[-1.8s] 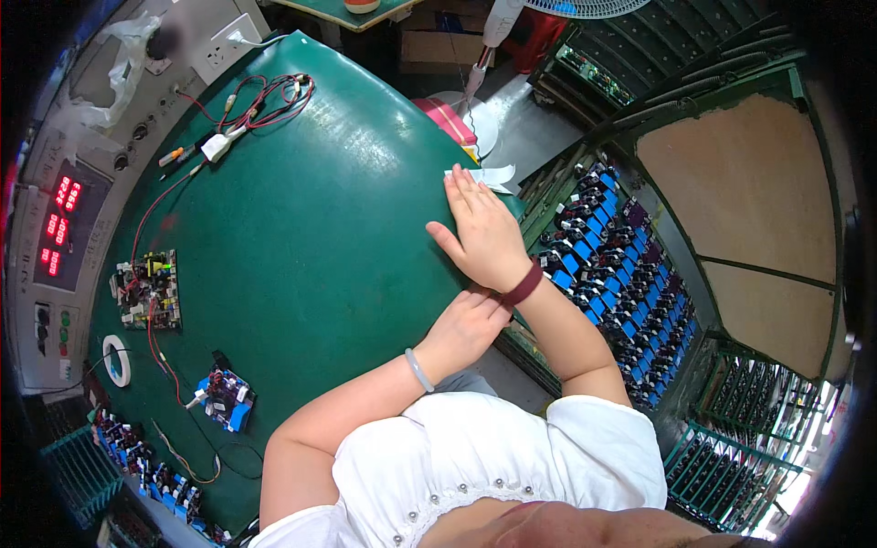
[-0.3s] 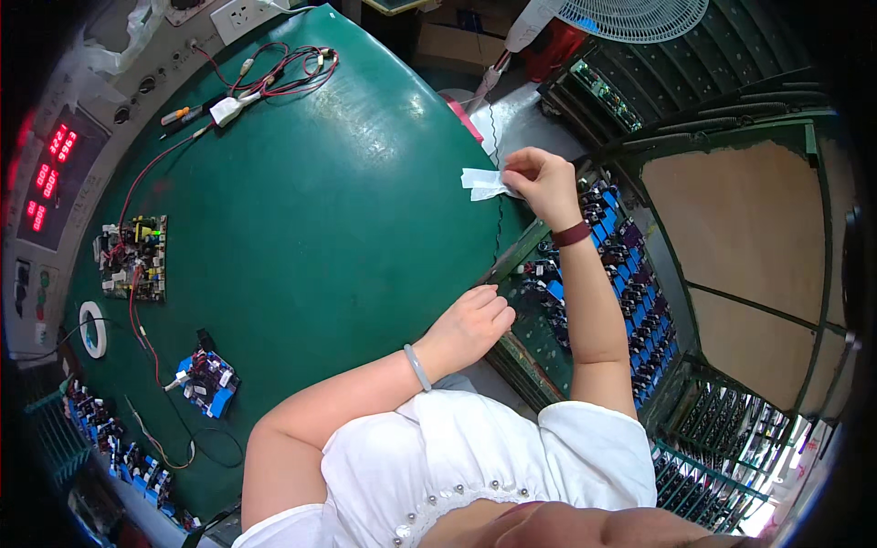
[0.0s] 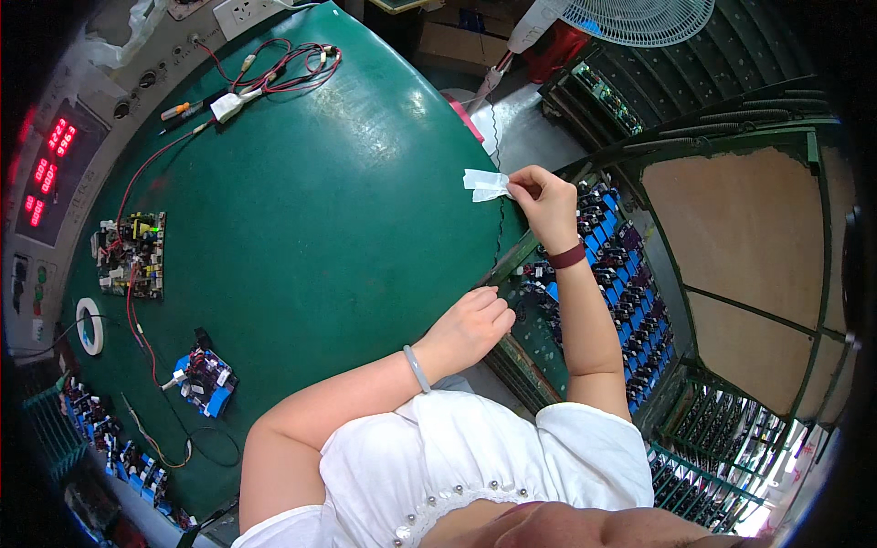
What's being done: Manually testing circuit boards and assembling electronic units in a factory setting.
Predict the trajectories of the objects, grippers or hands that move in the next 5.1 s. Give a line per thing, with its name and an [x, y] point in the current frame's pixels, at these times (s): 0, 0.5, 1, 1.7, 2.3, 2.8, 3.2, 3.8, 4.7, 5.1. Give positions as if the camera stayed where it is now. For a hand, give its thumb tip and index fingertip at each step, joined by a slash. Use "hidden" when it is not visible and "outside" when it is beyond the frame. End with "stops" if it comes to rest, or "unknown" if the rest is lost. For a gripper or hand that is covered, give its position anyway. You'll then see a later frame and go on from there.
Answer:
left hand: [505, 332]/[501, 325] [504, 333]/[502, 324] [505, 331]/[501, 324] [505, 332]/[501, 326] [502, 331]/[501, 325] [497, 328]/[506, 309] [488, 316]/[505, 275] [489, 316]/[493, 292] [400, 432]/[398, 400] [385, 444]/[379, 439]
right hand: [511, 188]/[513, 181] [504, 178]/[508, 169] [497, 178]/[495, 183] [506, 168]/[501, 184] [490, 175]/[484, 183] [501, 168]/[495, 184] [497, 170]/[488, 185] [634, 256]/[602, 251] [341, 429]/[332, 421] [288, 437]/[278, 446]

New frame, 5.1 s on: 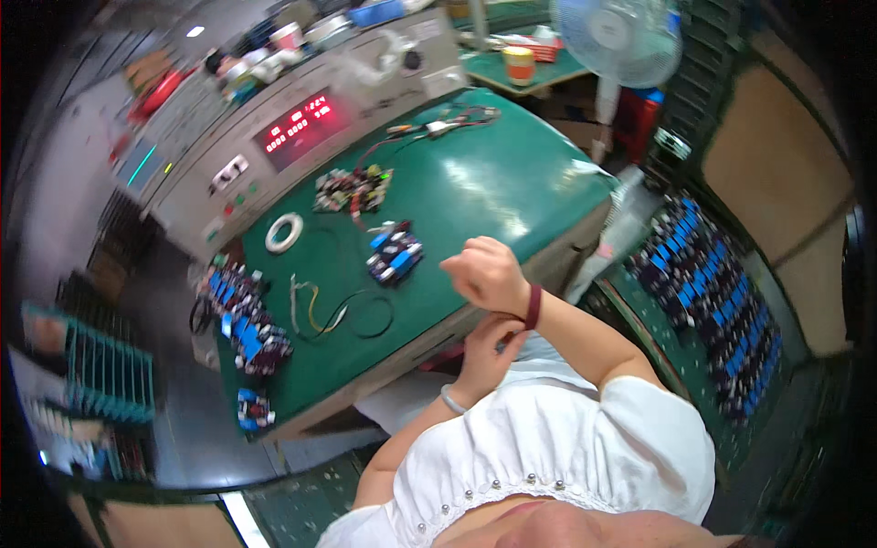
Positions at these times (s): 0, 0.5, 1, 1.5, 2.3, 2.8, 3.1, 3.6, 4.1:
gray oscilloscope probe with black cable and yellow ground lead: [293, 301] [293, 301] [293, 301] [292, 303] [418, 242] [464, 210] [450, 220] [438, 243] [433, 223]
left hand: [525, 336]/[522, 326] [476, 332]/[471, 319] [337, 300]/[333, 287] [289, 315]/[288, 309] [391, 263]/[371, 251] [413, 327]/[414, 321] [341, 328]/[345, 317] [367, 295]/[365, 283] [381, 284]/[381, 278]
right hand: [457, 275]/[451, 266] [435, 273]/[427, 264] [416, 246]/[391, 224] [401, 206]/[400, 206] [410, 249]/[409, 238] [442, 218]/[453, 201] [431, 232]/[434, 234] [421, 258]/[425, 259] [414, 238]/[418, 239]

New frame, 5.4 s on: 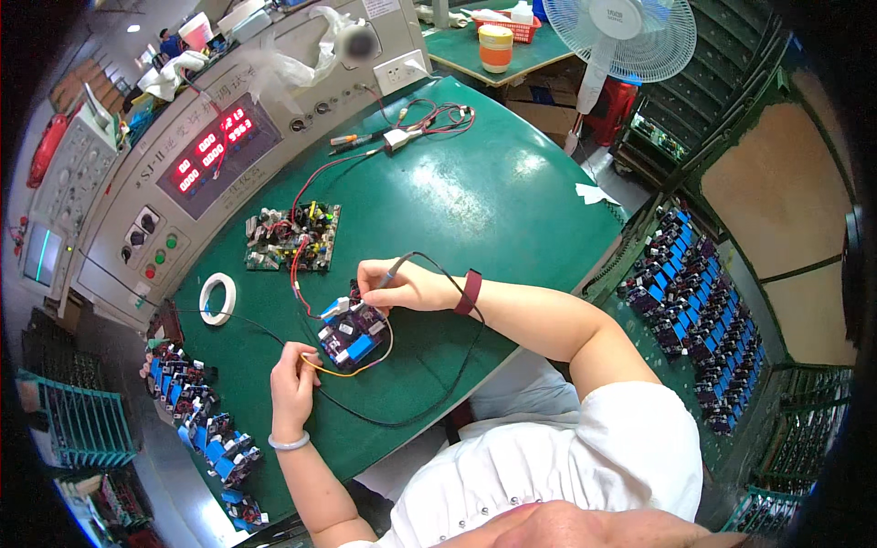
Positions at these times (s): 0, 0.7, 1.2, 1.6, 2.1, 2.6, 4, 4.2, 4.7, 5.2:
gray oscilloscope probe with black cable and yellow ground lead: [388, 277] [383, 293] [395, 283] [400, 281] [392, 285] [403, 278] [410, 280] [408, 280] [360, 315] [353, 327]
left hand: [312, 356]/[312, 355] [327, 361]/[322, 353] [325, 355]/[319, 349] [338, 355]/[331, 349] [337, 347]/[334, 337] [345, 343]/[342, 336] [344, 344]/[336, 341] [343, 348]/[335, 345] stops
right hand: [364, 303]/[368, 301] [372, 313]/[370, 302] [380, 302]/[387, 295] [383, 299]/[389, 293] [380, 299]/[385, 291] [389, 293]/[396, 287] [395, 294]/[406, 290] [394, 294]/[404, 291] [360, 325]/[353, 317] [352, 338]/[341, 332]

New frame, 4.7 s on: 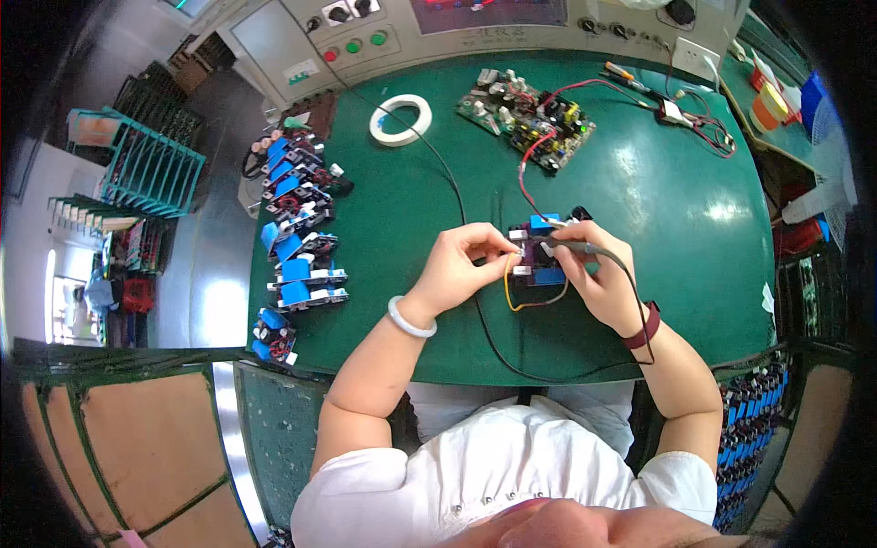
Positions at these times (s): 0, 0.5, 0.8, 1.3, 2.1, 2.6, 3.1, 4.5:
gray oscilloscope probe with black cable and yellow ground lead: [567, 245] [552, 250] [545, 246] [550, 245] [561, 248] [562, 247] [617, 232] [568, 262]
red power cable with white connector: [522, 184] [522, 184] [522, 184] [522, 184] [522, 184] [522, 184] [522, 184] [493, 193]
left hand: [515, 265]/[513, 257] [517, 262]/[515, 256] [518, 261]/[518, 254] [520, 259]/[521, 253] [520, 265]/[520, 255] [524, 262]/[523, 256] [530, 254]/[523, 242] [476, 205]/[481, 197]
right hand: [559, 254]/[559, 242] [541, 259]/[540, 247] [539, 256]/[536, 244] [540, 253]/[539, 243] [543, 261]/[552, 255] [545, 256]/[551, 255] [597, 231]/[594, 246] [566, 286]/[559, 220]

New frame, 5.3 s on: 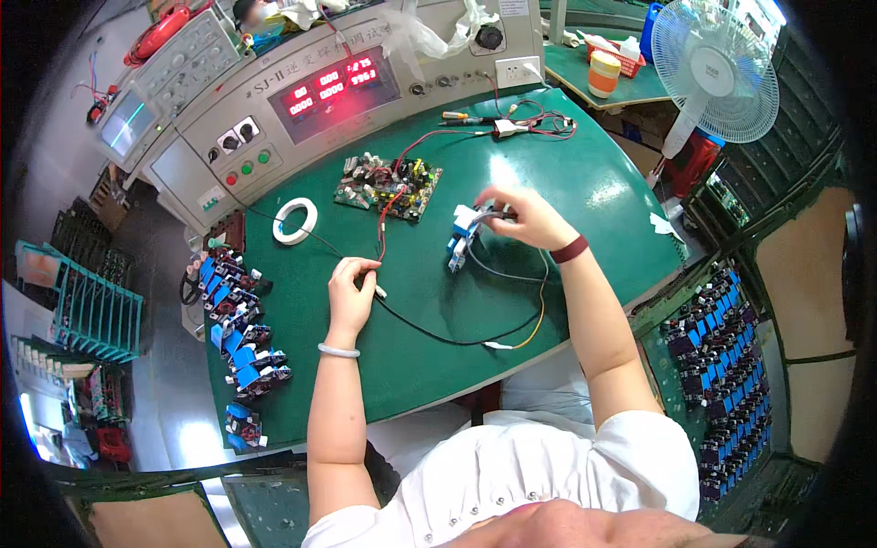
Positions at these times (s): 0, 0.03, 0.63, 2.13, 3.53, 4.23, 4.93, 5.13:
purple circuit board with blue capacitors: [469, 233] [468, 234] [525, 156] stops
purple circuit board with blue capacitors: [244, 427] [244, 427] [244, 427] [245, 440] [464, 275] [443, 284] stops
gray oscilloscope probe with black cable and yellow ground lead: [485, 216] [486, 217] [535, 152] [467, 331] [497, 265] [463, 285] [474, 271] [476, 271]
red power cable with white connector: [381, 255] [381, 254] [385, 253] [404, 262] [401, 253] [387, 245] stops
left hand: [372, 273]/[376, 267] [373, 273]/[377, 267] [375, 272]/[378, 267] [265, 448]/[234, 439] [418, 290]/[420, 281] [410, 273]/[409, 267] stops
right hand: [490, 223]/[485, 205] [487, 226]/[479, 207] [541, 160]/[551, 137] [477, 343]/[463, 336] [502, 293]/[490, 275] [450, 279]/[443, 261] [453, 269]/[444, 255] [454, 272]/[444, 256]

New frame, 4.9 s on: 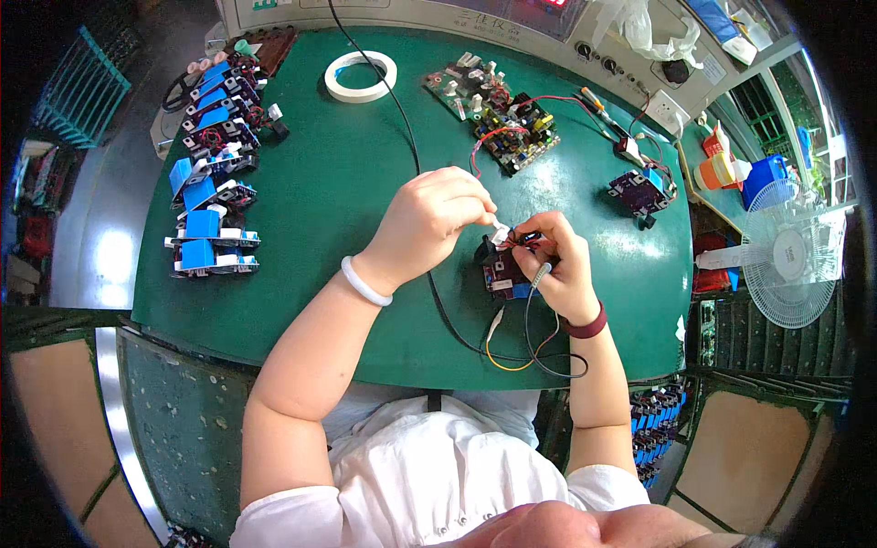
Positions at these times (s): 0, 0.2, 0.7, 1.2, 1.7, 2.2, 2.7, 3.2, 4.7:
gray oscilloscope probe with black cable and yellow ground lead: [543, 271] [543, 271] [546, 257] [545, 256] [572, 246] [531, 256] [617, 239] [583, 246] [573, 249]
left hand: [479, 220]/[480, 220] [482, 223]/[481, 221] [483, 222]/[488, 220] [484, 229]/[493, 227] [489, 267]/[493, 262] [477, 326]/[486, 319] [458, 255]/[472, 247] [459, 251]/[462, 241] [465, 252]/[460, 245]
right hand: [520, 253]/[524, 233] [517, 255]/[520, 232] [510, 248]/[510, 227] [510, 245]/[511, 228] [536, 253]/[538, 211] [518, 296]/[525, 225] [598, 221]/[564, 240] [604, 223]/[562, 236] [548, 235]/[551, 253]

